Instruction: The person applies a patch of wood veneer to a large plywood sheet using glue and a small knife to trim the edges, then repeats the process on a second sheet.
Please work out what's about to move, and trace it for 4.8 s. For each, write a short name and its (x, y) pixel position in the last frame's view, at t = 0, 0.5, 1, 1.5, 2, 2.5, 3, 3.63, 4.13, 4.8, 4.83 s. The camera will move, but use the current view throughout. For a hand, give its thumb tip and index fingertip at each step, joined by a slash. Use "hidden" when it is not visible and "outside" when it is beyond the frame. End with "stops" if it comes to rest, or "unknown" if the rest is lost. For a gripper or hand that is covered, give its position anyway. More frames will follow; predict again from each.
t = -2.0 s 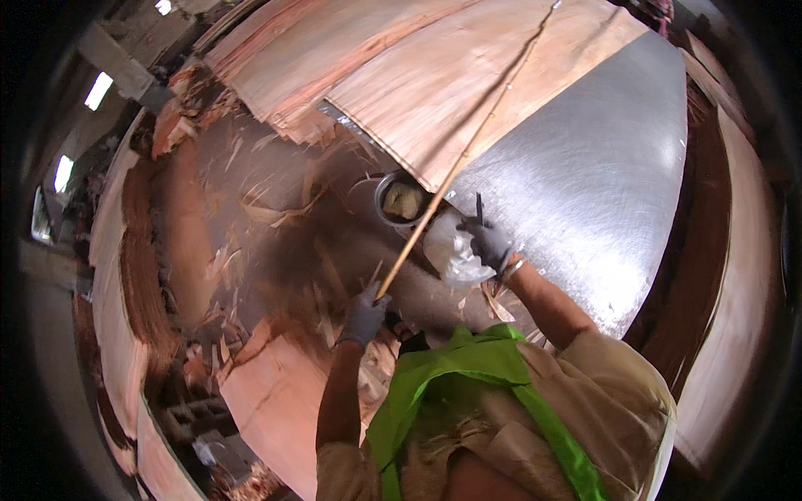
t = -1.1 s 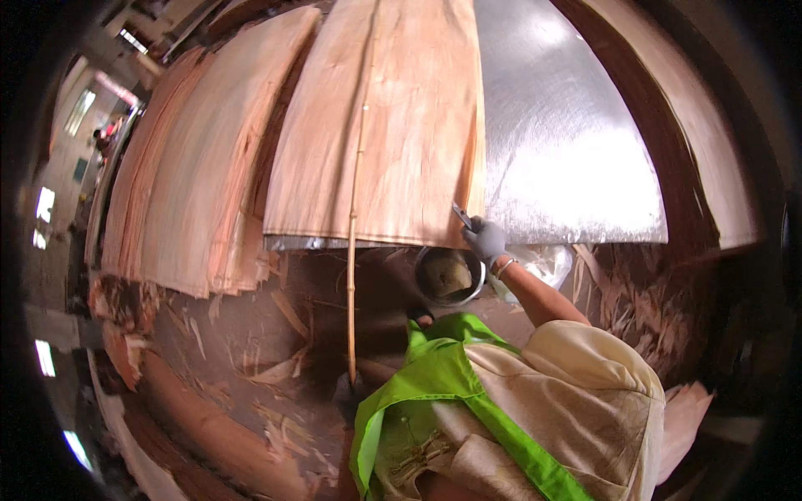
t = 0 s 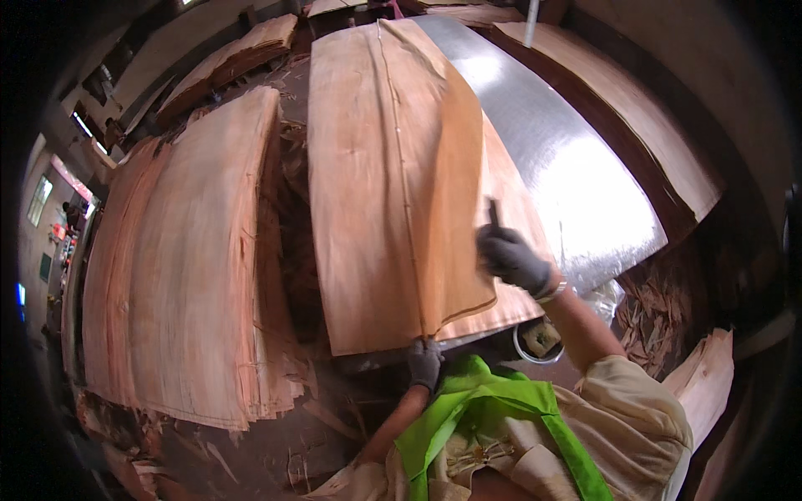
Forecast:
long bamboo stick: (403, 169) hidden hidden hidden hidden hidden hidden (589, 182) (649, 250) (611, 127) (611, 127)
small dark knife: (494, 215) (335, 323) (406, 346) (527, 264) (643, 218) (669, 250) (641, 202) (635, 308) (654, 256) (654, 277) (654, 278)
large pale veneer sheet: (432, 182) (407, 179) (408, 177) (390, 177) (443, 183) (497, 175) (470, 145) (488, 142) (519, 140) (541, 151) (541, 152)
left hand: (433, 338)/(435, 346) (455, 361)/(456, 357) (480, 359)/(482, 354) (480, 356)/(497, 350) (353, 367)/(367, 352) (435, 358)/(437, 348) (469, 280)/(464, 278) (524, 280)/(515, 272) (554, 258)/(549, 256) (558, 263)/(552, 265) (557, 263)/(551, 266)
right hand: (482, 243)/(476, 245) (344, 328)/(351, 328) (411, 350)/(408, 344) (512, 275)/(517, 282) (631, 237)/(632, 244) (664, 259)/(664, 260) (636, 211)/(638, 218) (635, 306)/(637, 309) (649, 261)/(649, 259) (662, 275)/(663, 275) (664, 278)/(665, 278)

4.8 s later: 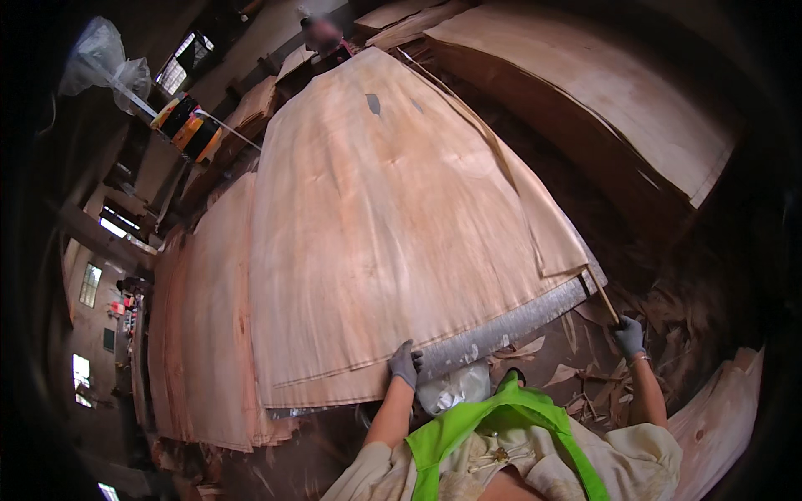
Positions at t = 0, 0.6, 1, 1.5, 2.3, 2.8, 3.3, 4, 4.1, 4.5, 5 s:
long bamboo stick: (491, 135) (441, 327) hidden hidden hidden hidden hidden hidden hidden (339, 129) (339, 129)
small dark knife: (548, 353) (499, 408) (584, 482) outside outside hidden hidden (748, 251) (732, 218) (657, 141) (578, 99)
large pale veneer sheet: (388, 219) (371, 133) stops
pinkish veneer piece with a knot: hidden (646, 494) (646, 494) (646, 494) (674, 485) (706, 477) (735, 297) (486, 108) (459, 117) (415, 136) (375, 130)
left hand: (408, 343)/(411, 342) (446, 321)/(455, 323) (397, 312)/(386, 303) (589, 304)/(584, 284) (667, 430)/(664, 419) (721, 436)/(718, 440) (736, 170)/(730, 165) outside outside (377, 10)/(372, 12) (408, 113)/(402, 106)
right hand: (611, 326)/(616, 323) (502, 419)/(505, 410) (582, 485)/(583, 485) outside outside unknown

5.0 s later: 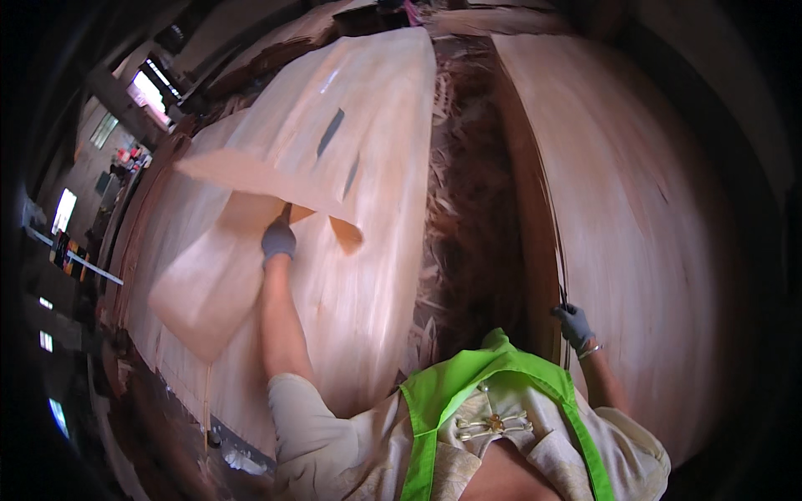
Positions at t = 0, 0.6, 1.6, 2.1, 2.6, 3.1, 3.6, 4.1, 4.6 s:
small dark knife: (564, 302) (465, 110) (372, 106) (373, 103) (386, 82) (372, 92) (352, 97) (305, 196) (322, 146)
pinkish veneer piece with a knot: (244, 232) (319, 224) (360, 240) (368, 234) (377, 225) (380, 224) (368, 229) (374, 232) (374, 232)
left hand: (283, 227)/(288, 206) (329, 209)/(330, 194) (380, 189)/(374, 189) (320, 208)/(298, 203) (319, 209)/(304, 208) (315, 197)/(311, 200) (321, 184)/(313, 187) (313, 189)/(303, 193) (315, 193)/(305, 192)
right hand: (555, 310)/(554, 313) (461, 118)/(460, 119) (375, 116)/(374, 118) (380, 107)/(377, 110) (387, 85)/(383, 86) (376, 98)/(377, 100) (354, 101)/(354, 98) (310, 187)/(308, 191) (323, 142)/(322, 149)

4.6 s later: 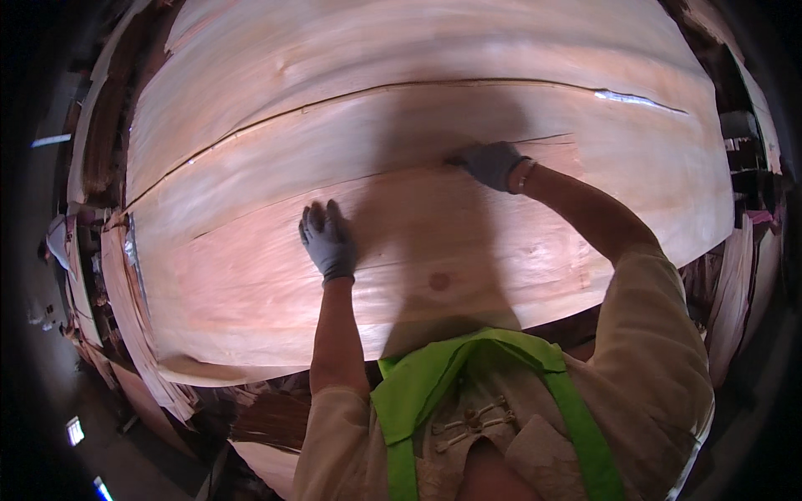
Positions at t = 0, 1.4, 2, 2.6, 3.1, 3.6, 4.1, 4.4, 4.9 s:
small dark knife: (456, 162) (334, 192) (404, 221) (561, 185) (572, 145) (676, 196) (598, 268) (604, 274) (607, 286)
long thin veneer strip: hidden hidden hidden hidden hidden (666, 176) (675, 194) stops
left hand: (340, 221)/(333, 202) (346, 213)/(322, 190) (364, 217)/(361, 201) (352, 224)/(355, 201) (351, 224)/(352, 203) (357, 220)/(357, 194) (355, 217)/(357, 191) (384, 261)/(364, 226) (341, 306)/(344, 291)
right hand: (461, 165)/(453, 158) (345, 205)/(352, 202) (413, 229)/(406, 218) (574, 188)/(570, 173) (574, 152)/(574, 128) (666, 201)/(668, 194) (581, 267)/(583, 272) (588, 273)/(586, 276) (590, 287)/(592, 294)

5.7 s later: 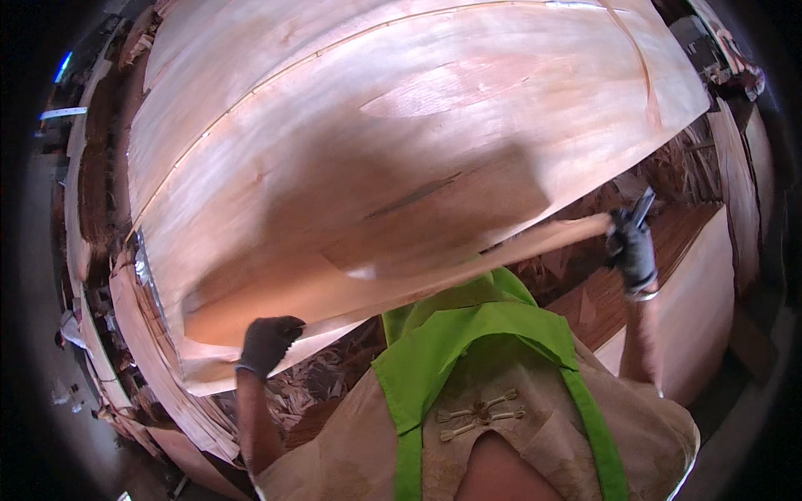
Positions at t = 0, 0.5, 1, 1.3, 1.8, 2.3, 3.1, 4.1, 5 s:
small dark knife: (642, 209) (503, 158) (495, 128) (381, 201) (355, 201) (496, 167) (324, 215) (441, 194) (482, 147)
pinkish veneer piece with a knot: (382, 286) (350, 267) stops
left hand: (299, 330)/(300, 326) (256, 269)/(253, 266) (352, 240)/(332, 226) (342, 231)/(328, 223) (344, 233)/(331, 223) (341, 235)/(331, 222) (344, 228)/(315, 220) (362, 239)/(350, 214) (363, 237)/(351, 214)
right hand: (618, 220)/(611, 211) (491, 173)/(495, 177) (490, 135)/(497, 131) (394, 200)/(385, 195) (365, 200)/(367, 195) (505, 174)/(497, 164) (333, 223)/(337, 217) (454, 189)/(449, 183) (489, 151)/(489, 140)

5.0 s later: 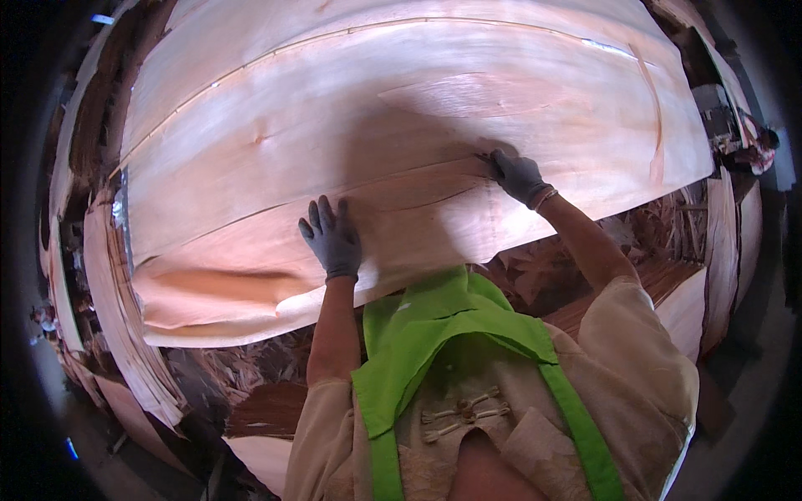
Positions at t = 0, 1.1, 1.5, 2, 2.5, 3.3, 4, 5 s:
small dark knife: (486, 160) (518, 179) (551, 258) (413, 170) (404, 174) (379, 120) hidden (70, 136)
pinkish veneer piece with a knot: (326, 244) (326, 244) (326, 244) (326, 244) (283, 242) (108, 138) (147, 189) (74, 231)
short narrow veneer strip: (420, 185) (420, 185) (529, 315) hidden hidden hidden hidden hidden
left hand: (349, 225)/(342, 199) (354, 224)/(345, 201) (358, 224)/(347, 199) (321, 278)/(319, 244) (176, 285)/(180, 278) (94, 195)/(89, 182) (166, 203)/(157, 191) unknown
right hand: (492, 166)/(494, 155) (517, 185)/(519, 177) (543, 266)/(549, 262) (413, 191)/(415, 177) (412, 189)/(401, 173) (372, 138)/(379, 139) unknown

